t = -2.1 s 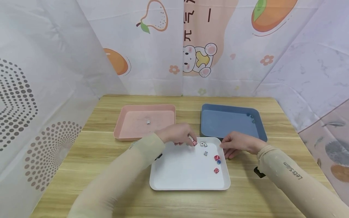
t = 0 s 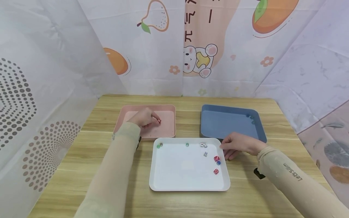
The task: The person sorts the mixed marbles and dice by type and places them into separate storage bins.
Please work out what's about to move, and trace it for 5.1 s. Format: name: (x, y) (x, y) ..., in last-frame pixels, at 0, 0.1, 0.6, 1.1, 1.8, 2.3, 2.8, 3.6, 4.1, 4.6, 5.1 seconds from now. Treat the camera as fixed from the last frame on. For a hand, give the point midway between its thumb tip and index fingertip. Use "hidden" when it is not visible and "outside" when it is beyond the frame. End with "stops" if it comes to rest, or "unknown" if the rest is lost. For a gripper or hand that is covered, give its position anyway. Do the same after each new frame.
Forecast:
left hand: (158, 125) (157, 125) (156, 125) (156, 125) (167, 119) (176, 120) (184, 123) (199, 136) (206, 147) (209, 155) (212, 160)

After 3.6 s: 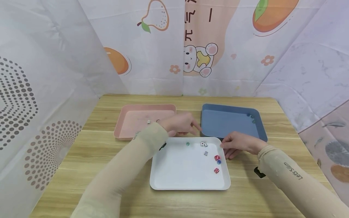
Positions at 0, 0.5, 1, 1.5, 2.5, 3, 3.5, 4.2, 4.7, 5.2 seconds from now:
red die: (217, 157) (217, 157) (217, 157) (217, 157) (217, 157) (219, 158) (217, 156) (209, 149) (199, 138) (179, 125)
left hand: (199, 135) (206, 146) (209, 154) (212, 159) (219, 160) (220, 162) (217, 159) (209, 152) (199, 139) (177, 127)

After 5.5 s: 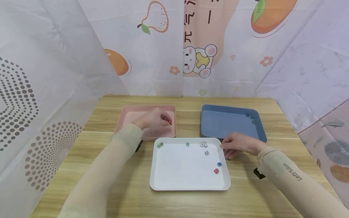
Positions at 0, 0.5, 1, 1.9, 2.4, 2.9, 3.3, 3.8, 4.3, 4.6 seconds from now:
red die: (170, 122) (162, 122) (160, 122) stops
left hand: (168, 125) (160, 124) (159, 125) (158, 124) (160, 122) (176, 125) (192, 133) (202, 144) (204, 147) (205, 148)

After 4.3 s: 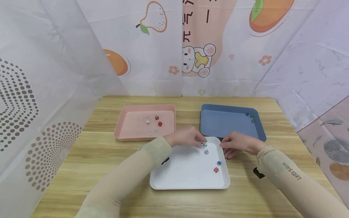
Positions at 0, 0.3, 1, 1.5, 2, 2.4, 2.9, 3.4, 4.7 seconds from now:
white die: (202, 144) (202, 144) (200, 146) (199, 148) (199, 149) (199, 148) (197, 139) (181, 125) (154, 120)
left hand: (204, 146) (204, 147) (202, 148) (200, 151) (200, 150) (200, 150) (197, 140) (179, 125) (153, 120)

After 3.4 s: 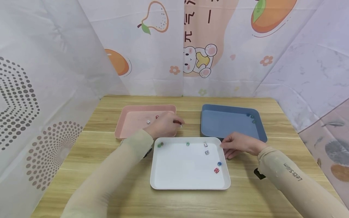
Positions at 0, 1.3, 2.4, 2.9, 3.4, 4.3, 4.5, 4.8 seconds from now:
white die: (182, 125) (155, 120) hidden (154, 122) stops
left hand: (180, 126) (154, 120) (160, 122) (157, 133) (151, 148) (153, 156) stops
right hand: (219, 150) (220, 150) (219, 150) (220, 144) (220, 154) (219, 168) stops

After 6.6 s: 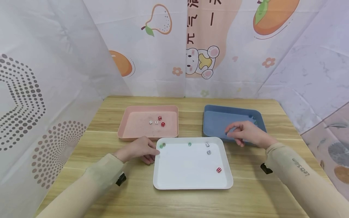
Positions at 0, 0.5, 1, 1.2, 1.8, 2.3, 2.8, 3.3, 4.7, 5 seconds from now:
blue marble: (226, 134) (232, 125) (235, 123) (237, 121) (240, 123) (247, 116) stops
right hand: (226, 136) (232, 126) (236, 124) (239, 123) (242, 123) (238, 119) (221, 120) (203, 133) (195, 141) (195, 141)

